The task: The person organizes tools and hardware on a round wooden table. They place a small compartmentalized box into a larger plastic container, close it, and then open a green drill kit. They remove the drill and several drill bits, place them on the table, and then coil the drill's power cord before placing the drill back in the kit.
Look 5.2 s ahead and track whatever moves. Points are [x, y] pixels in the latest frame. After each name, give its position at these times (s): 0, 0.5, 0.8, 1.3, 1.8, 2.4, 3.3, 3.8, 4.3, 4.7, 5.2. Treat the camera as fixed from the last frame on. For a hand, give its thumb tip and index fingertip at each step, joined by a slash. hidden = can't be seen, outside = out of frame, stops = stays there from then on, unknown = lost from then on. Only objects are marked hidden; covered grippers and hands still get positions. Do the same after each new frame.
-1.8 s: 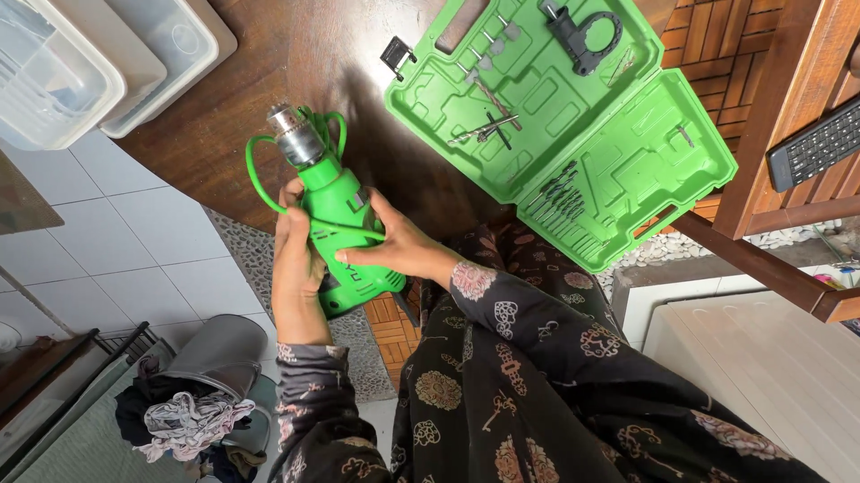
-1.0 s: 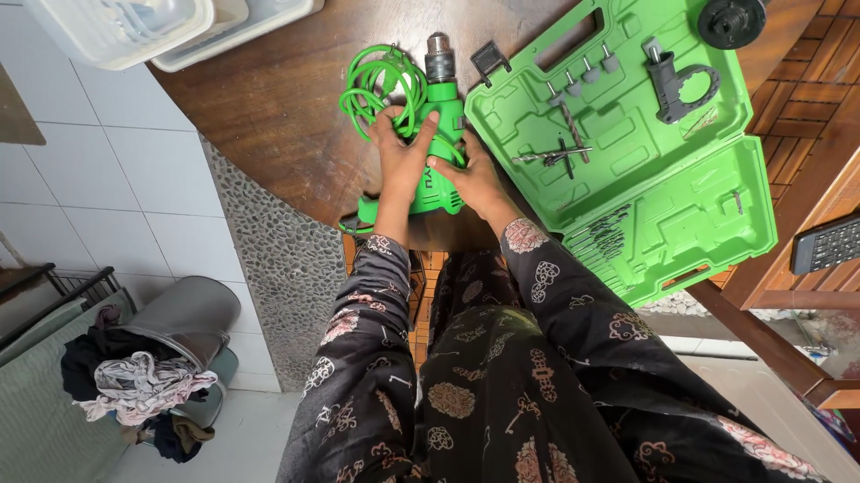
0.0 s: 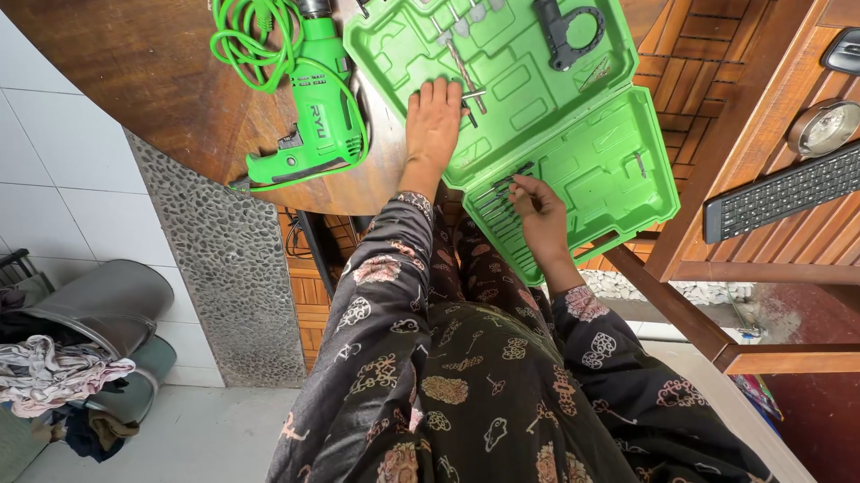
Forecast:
green plastic drill case: [537, 137] [537, 137] [537, 137] [537, 137] [537, 137] [537, 137] [541, 142] [551, 125] [559, 128] stops
metal chuck key and bit bunch: [469, 102] [393, 92] [355, 119] [227, 93] [211, 30] stops
long steel drill bit: [464, 72] [464, 72] [461, 75] [225, 82] [207, 45] [219, 74] stops
black side handle grip: outside outside outside outside outside outside outside outside [520, 2] [479, 18] outside
left hand: [464, 111]/[453, 89] [405, 94]/[403, 98] [359, 124]/[368, 120] [253, 95]/[262, 110] [224, 57]/[228, 65] [251, 128]/[249, 120] [473, 17]/outside outside [410, 47]/[415, 44] [487, 29]/[483, 19] outside
right hand: [519, 192]/[515, 180] [464, 117]/[483, 95] [454, 114]/[460, 111] [276, 151]/[274, 128] [396, 164]/[398, 151] [543, 58]/[583, 8] [556, 64]/[570, 40] unknown

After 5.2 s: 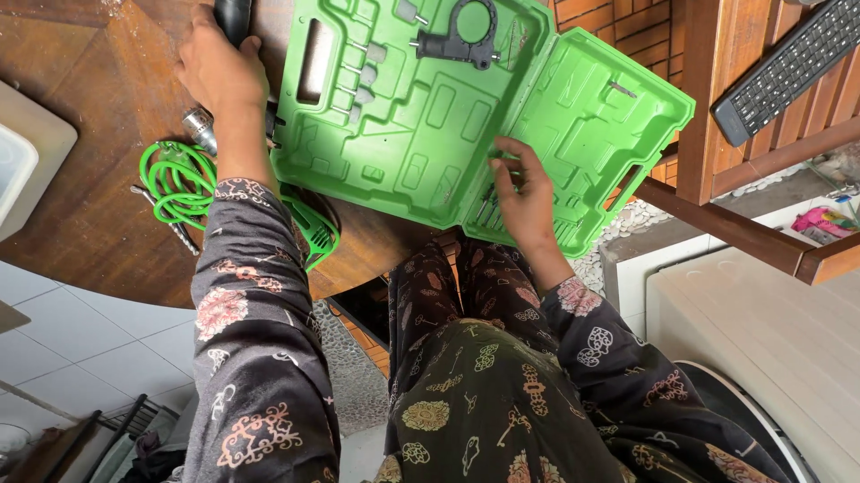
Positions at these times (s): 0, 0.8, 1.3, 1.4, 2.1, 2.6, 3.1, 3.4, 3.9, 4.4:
green plastic drill case: [503, 127] [503, 127] [503, 127] [503, 127] [503, 127] [503, 127] [503, 127] [484, 113] [507, 130] [510, 118]
black side handle grip: [232, 19] [257, 52] stops
thin small metal pin: hidden hidden [506, 62] [502, 67] [299, 196] [172, 225] hidden hidden hidden hidden
left hand: [253, 41]/[204, 8] [494, 68]/[499, 68] [513, 73]/[514, 70] [504, 85]/[504, 83] [299, 205]/[303, 201] [181, 241]/[180, 238] [318, 233]/[313, 228] [477, 197]/[478, 186] [494, 226]/[495, 216] [514, 144]/[514, 146]
right hand: [496, 166]/[498, 144] [575, 172]/[569, 160] [582, 153]/[572, 142] [577, 145]/[567, 134] [387, 192]/[376, 182] [331, 231]/[325, 224] [543, 205]/[539, 197] [614, 197]/[648, 191] [653, 226]/[633, 213] [656, 230]/[641, 216]

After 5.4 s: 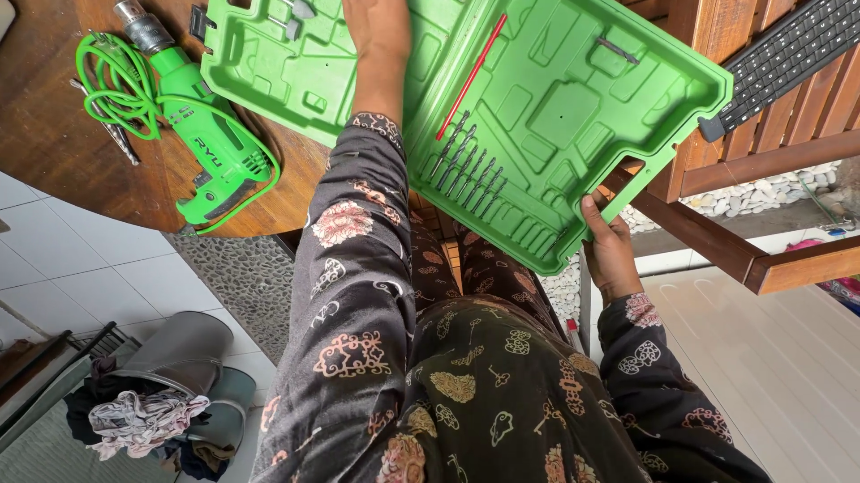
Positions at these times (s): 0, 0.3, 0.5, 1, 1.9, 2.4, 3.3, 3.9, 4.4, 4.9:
green plastic drill case: [446, 78] [445, 80] [448, 71] [448, 79] [463, 74] [467, 73] [463, 75] [461, 58] [467, 68] [490, 52]
black ring clamp: hidden hidden [377, 6] [326, 71] [140, 176] [148, 176] stops
grey grinding stone bit: outside outside outside outside outside outside [326, 62] [288, 116] [311, 137] [335, 160]
right hand: [590, 204]/[584, 197] [589, 203]/[581, 196] [590, 206]/[582, 199] [568, 221]/[579, 196] [560, 218]/[590, 201] [602, 168]/[595, 172] [632, 119]/[655, 117] [437, 160]/[448, 153] [456, 161]/[439, 163] [473, 168]/[472, 168]

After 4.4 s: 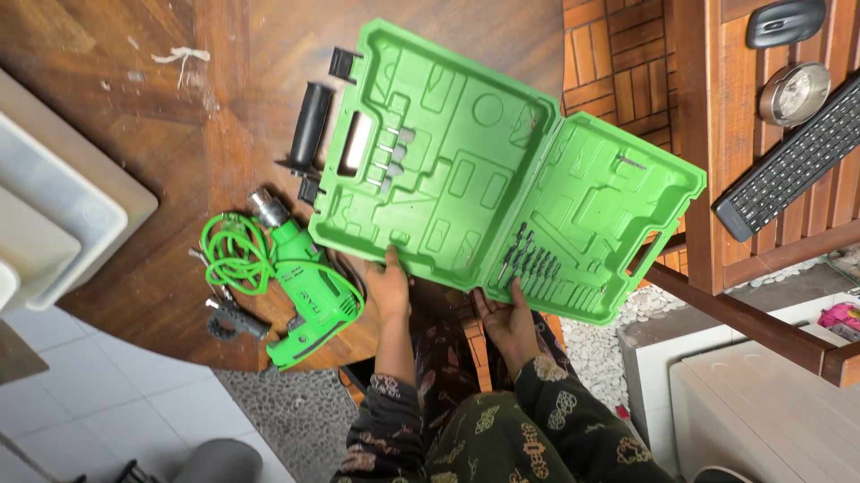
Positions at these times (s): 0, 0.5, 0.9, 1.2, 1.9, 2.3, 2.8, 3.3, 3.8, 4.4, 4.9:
green plastic drill case: [519, 201] [543, 192] [572, 174] [663, 145] [566, 143] [527, 161] [576, 98] [556, 78] [540, 89] [474, 80] [470, 71]
grey grinding stone bit: [396, 278] [423, 299] [446, 318] [490, 406] [496, 413] [524, 362] hidden hidden hidden [542, 254] [540, 284]
left hand: [390, 247]/[383, 244] [414, 257]/[420, 264] [435, 285]/[439, 293] [487, 371]/[480, 369] [491, 388]/[489, 383] [511, 334]/[513, 334] [580, 277]/[589, 274] [573, 244]/[580, 243] [589, 267]/[600, 271] [523, 234]/[531, 240] [532, 262]/[535, 259]
right hand: [517, 279]/[498, 279] [539, 287]/[535, 285] [594, 300]/[588, 294] [716, 323]/[698, 292] [707, 274]/[681, 260] [643, 212]/[630, 206] [685, 121]/[667, 127] [648, 84]/[636, 90] [652, 84]/[645, 94] [577, 79]/[572, 88] [565, 68]/[572, 61]

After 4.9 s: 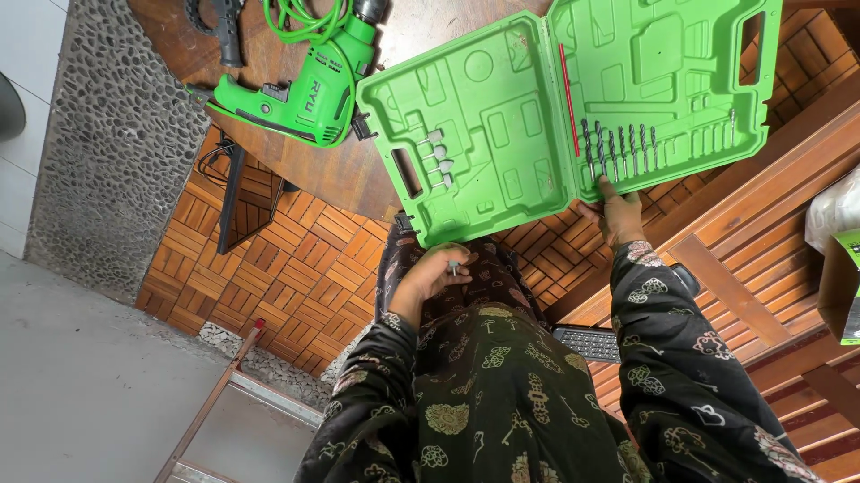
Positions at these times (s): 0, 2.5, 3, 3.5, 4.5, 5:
grey grinding stone bit: [453, 267] [387, 117] [422, 119] [424, 127] [433, 121] [428, 121]
left hand: [467, 251]/[467, 252] [389, 125]/[391, 106] [420, 130]/[420, 112] [409, 132]/[419, 116] [396, 131]/[386, 108] [398, 132]/[388, 110]

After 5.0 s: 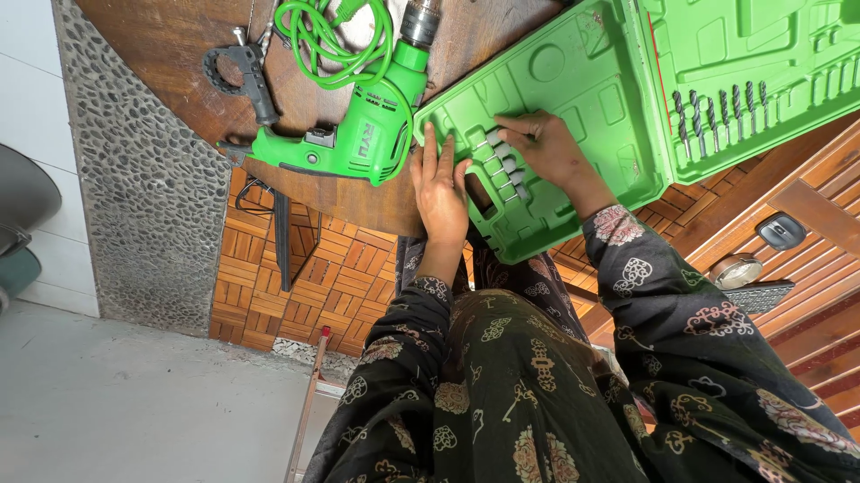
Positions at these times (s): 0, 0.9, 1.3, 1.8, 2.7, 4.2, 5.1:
green corded drill: [380, 125] [380, 125] [380, 125] [384, 121] [631, 346] outside [612, 165]
left hand: [465, 161]/[450, 138] [481, 179]/[466, 152] [329, 179]/[308, 132] [329, 188]/[329, 145] [304, 299]/outside [270, 450]/[260, 438] [293, 294]/[293, 261]
right hand: [500, 142]/[497, 119] [520, 156]/[511, 130] [514, 207]/[509, 185] [340, 203]/[348, 182] outside/[515, 448] outside [597, 228]/[578, 196]

